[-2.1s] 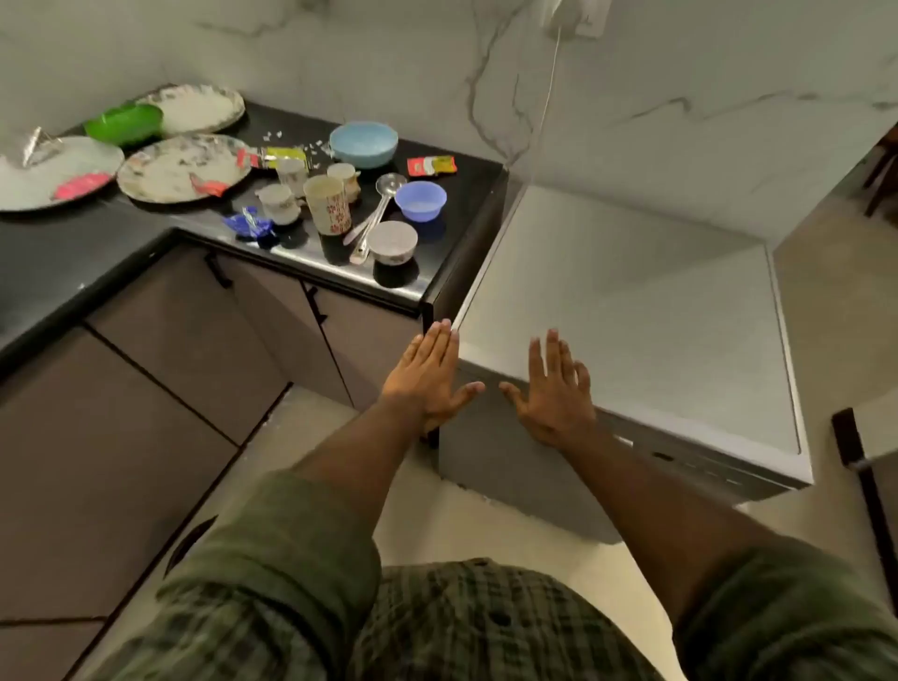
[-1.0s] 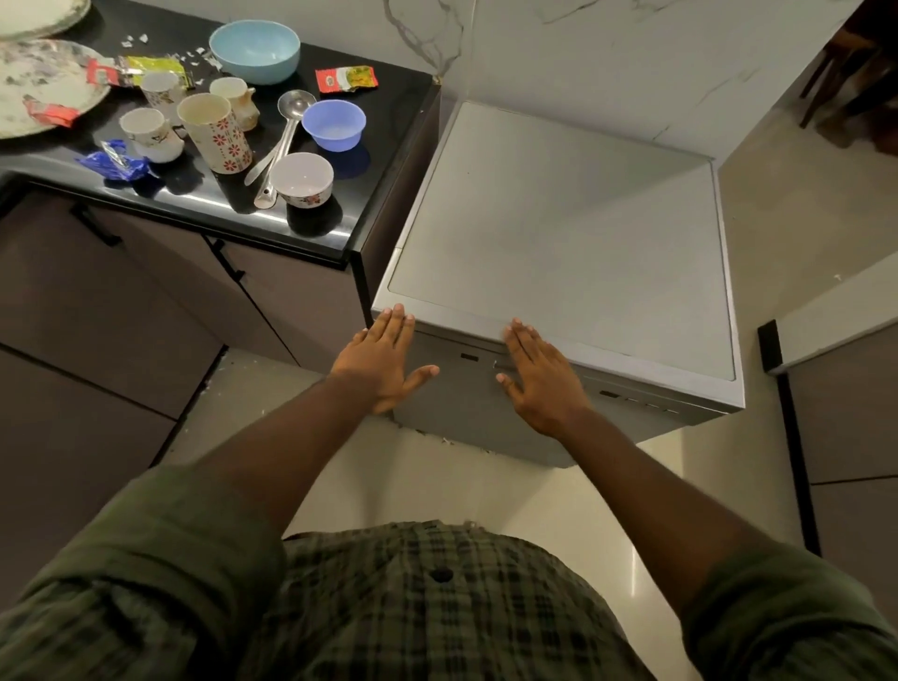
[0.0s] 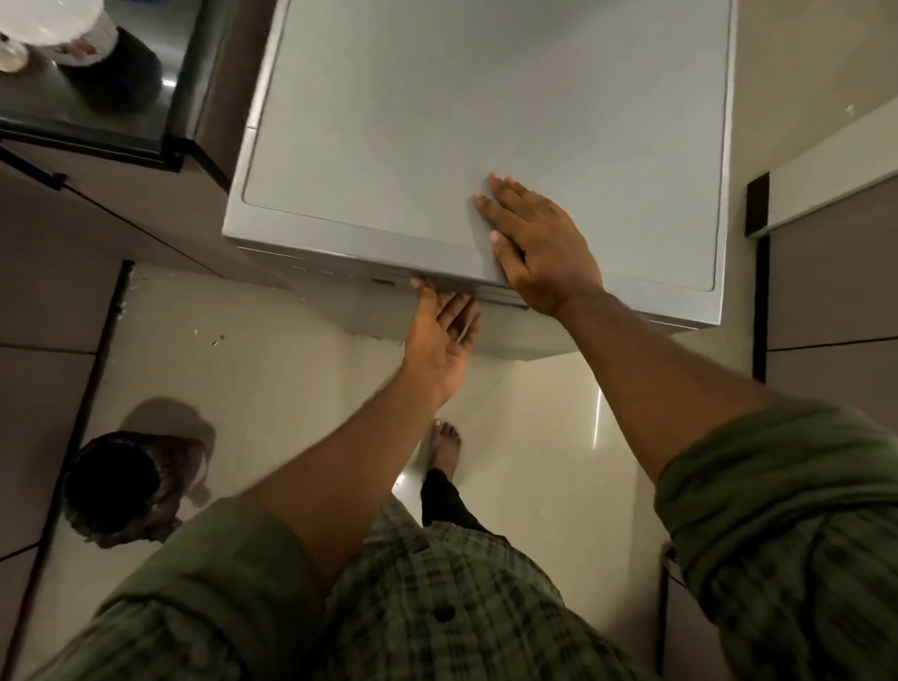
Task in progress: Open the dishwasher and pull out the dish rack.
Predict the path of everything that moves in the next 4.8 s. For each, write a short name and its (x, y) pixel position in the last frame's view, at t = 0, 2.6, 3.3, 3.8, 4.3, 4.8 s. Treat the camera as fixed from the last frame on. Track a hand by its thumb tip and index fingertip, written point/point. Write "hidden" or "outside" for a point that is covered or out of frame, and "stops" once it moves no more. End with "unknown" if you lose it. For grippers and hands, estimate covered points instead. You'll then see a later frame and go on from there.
silver dishwasher door: (470, 320) hidden (414, 458) (417, 442) (427, 459) (427, 459)
lower wire dish rack: hidden (458, 422) (458, 422) (458, 422) (458, 422) (431, 341)

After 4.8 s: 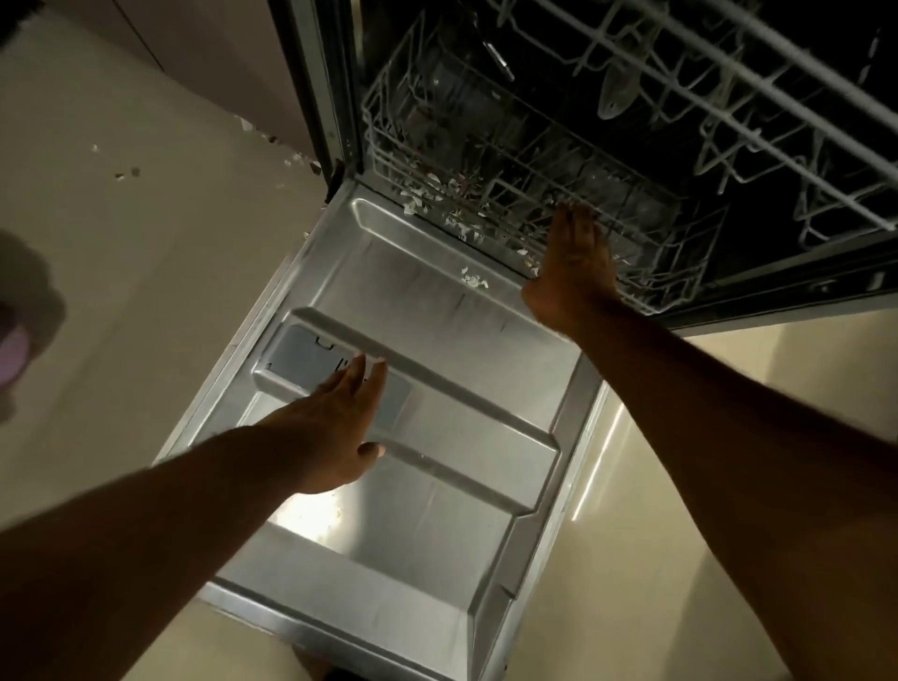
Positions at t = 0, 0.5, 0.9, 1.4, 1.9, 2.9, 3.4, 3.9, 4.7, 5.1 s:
lower wire dish rack: (540, 175) (517, 244) (495, 325) (445, 319) stops
upper wire dish rack: (730, 91) (730, 91) (730, 91) (730, 91) (730, 91) (651, 64) (594, 177) (549, 295) (519, 334) (519, 334)
left hand: (387, 446)/(382, 345) (422, 411)/(445, 316) (375, 548)/(415, 449) (389, 566)/(410, 450) (749, 92)/outside (532, 339)/(673, 109) outside/(542, 425) outside unknown
right hand: (531, 284)/(572, 202) (478, 414)/(501, 336) (391, 566)/(427, 467) (416, 550)/(452, 451) (796, 194)/outside (763, 386)/(863, 227) outside/(769, 543) outside unknown

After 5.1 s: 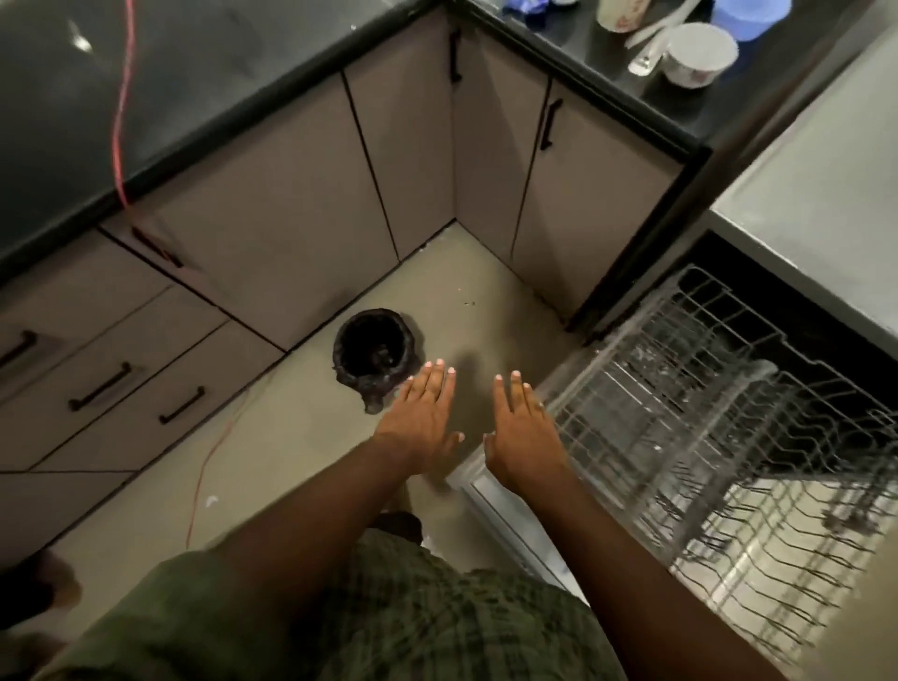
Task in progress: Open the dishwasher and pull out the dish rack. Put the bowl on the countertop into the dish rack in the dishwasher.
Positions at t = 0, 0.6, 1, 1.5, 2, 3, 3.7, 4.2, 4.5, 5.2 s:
small white floral bowl: (697, 55) (697, 55) (697, 55) (697, 55) (714, 52) (782, 247) (752, 524) (744, 552) (758, 569) (758, 578)
left hand: (463, 426)/(448, 365) (424, 308)/(419, 248) (512, 185)/(515, 125) (649, 70)/(668, 12) (682, 73)/(725, 25) (742, 224)/(823, 230) (741, 322)/(804, 343) (762, 291)/(794, 311) (760, 295)/(791, 315) (781, 267)/(837, 273)
right hand: (486, 428)/(506, 371) (445, 293)/(478, 242) (541, 180)/(586, 134) (667, 88)/(732, 71) (689, 83)/(752, 66) (785, 254)/(778, 262) (775, 500)/(747, 534) (737, 531)/(774, 573) (732, 546)/(778, 590) (753, 406)/(823, 405)

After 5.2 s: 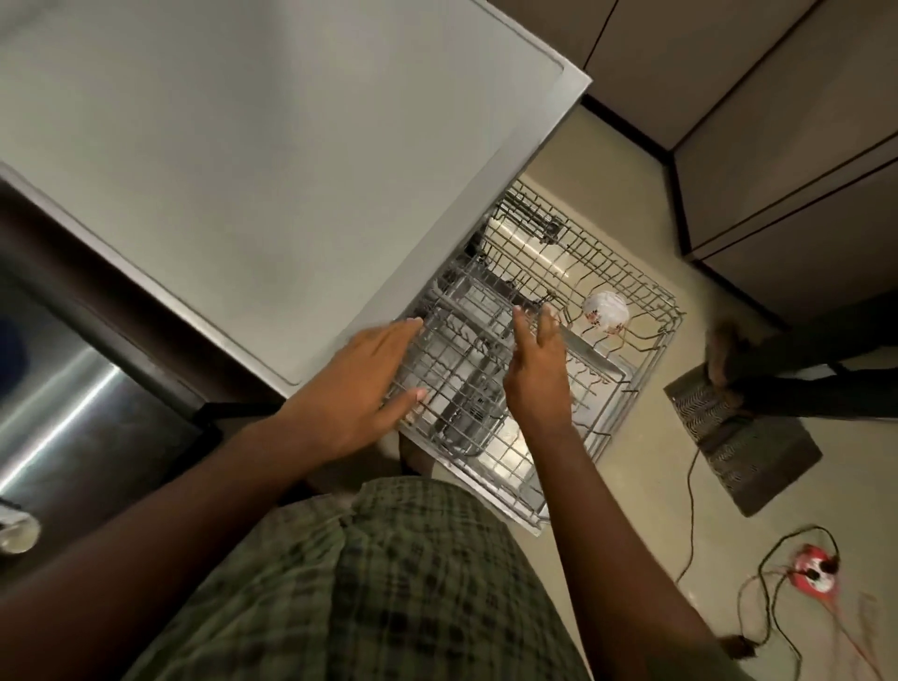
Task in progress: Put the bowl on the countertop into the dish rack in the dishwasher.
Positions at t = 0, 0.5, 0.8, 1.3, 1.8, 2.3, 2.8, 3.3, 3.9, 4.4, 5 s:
small periwinkle plastic bowl: outside outside outside outside (222, 321) (512, 334) (560, 308) (555, 288) stops
left hand: (428, 387)/(420, 316) (201, 397)/(147, 324) (3, 430)/outside outside (161, 381)/(173, 367) (413, 370)/(460, 349) (474, 387)/(502, 365) (444, 382)/(468, 368) (441, 391)/(471, 354) (252, 405)/(245, 333) outside
right hand: (524, 356)/(523, 303) (253, 375)/(230, 319) (66, 433)/(30, 373) (45, 449)/(25, 388) (255, 317)/(230, 314) (537, 337)/(497, 326) (550, 294)/(580, 293) (544, 313)/(557, 268) (533, 340)/(532, 291) (287, 368)/(268, 331) outside

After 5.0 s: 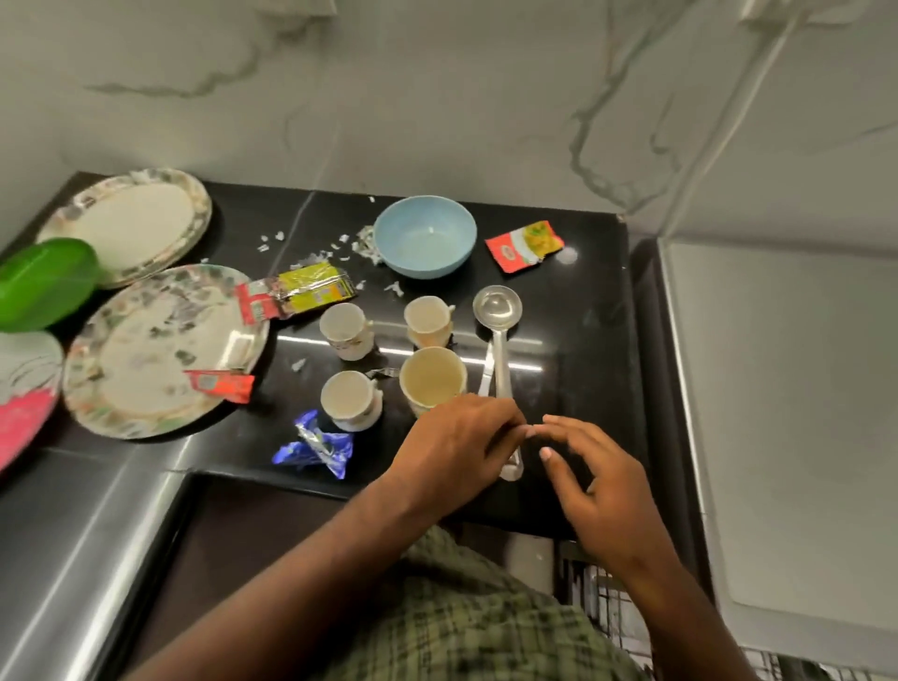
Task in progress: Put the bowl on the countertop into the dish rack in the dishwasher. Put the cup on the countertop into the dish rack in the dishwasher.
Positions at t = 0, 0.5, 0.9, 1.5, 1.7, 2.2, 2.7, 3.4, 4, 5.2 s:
large light blue bowl: (424, 236) (424, 236) (426, 231) (433, 215) (591, 235) outside outside outside outside outside
left hand: (530, 431)/(518, 429) (454, 281)/(461, 261) (432, 273)/(440, 254) (433, 227)/(424, 211) (566, 293)/(578, 270) outside outside outside outside (591, 482)/(610, 468)
right hand: (547, 454)/(533, 431) (526, 428)/(518, 398) (556, 449)/(552, 417) (587, 452)/(582, 423) (652, 480)/(649, 452) outside outside outside outside (689, 461)/(662, 498)

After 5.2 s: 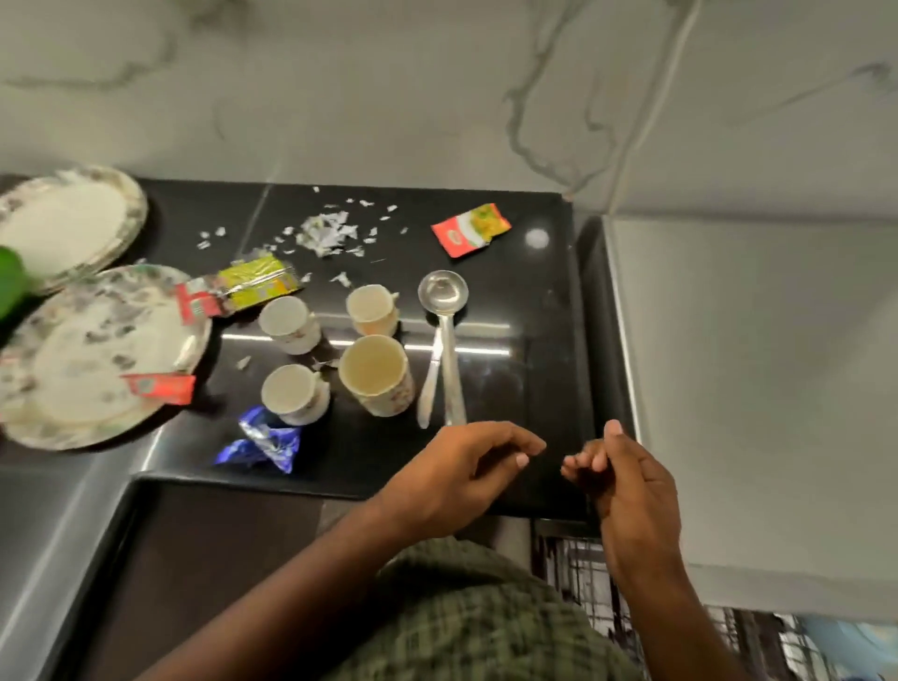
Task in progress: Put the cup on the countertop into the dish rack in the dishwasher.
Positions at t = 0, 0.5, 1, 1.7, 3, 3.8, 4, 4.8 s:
tall cream mug with red flowers: (376, 374) (376, 374) (394, 371) (726, 621) outside outside outside hidden
left hand: (522, 455)/(541, 440) (395, 406)/(357, 331) (413, 408)/(387, 329) outside/(786, 580) outside outside outside/(775, 647) (451, 442)/(454, 398)
right hand: (616, 428)/(591, 466) (462, 401)/(445, 403) (492, 417)/(472, 413) (763, 635)/(683, 580) outside outside outside/(747, 667) (469, 476)/(456, 435)

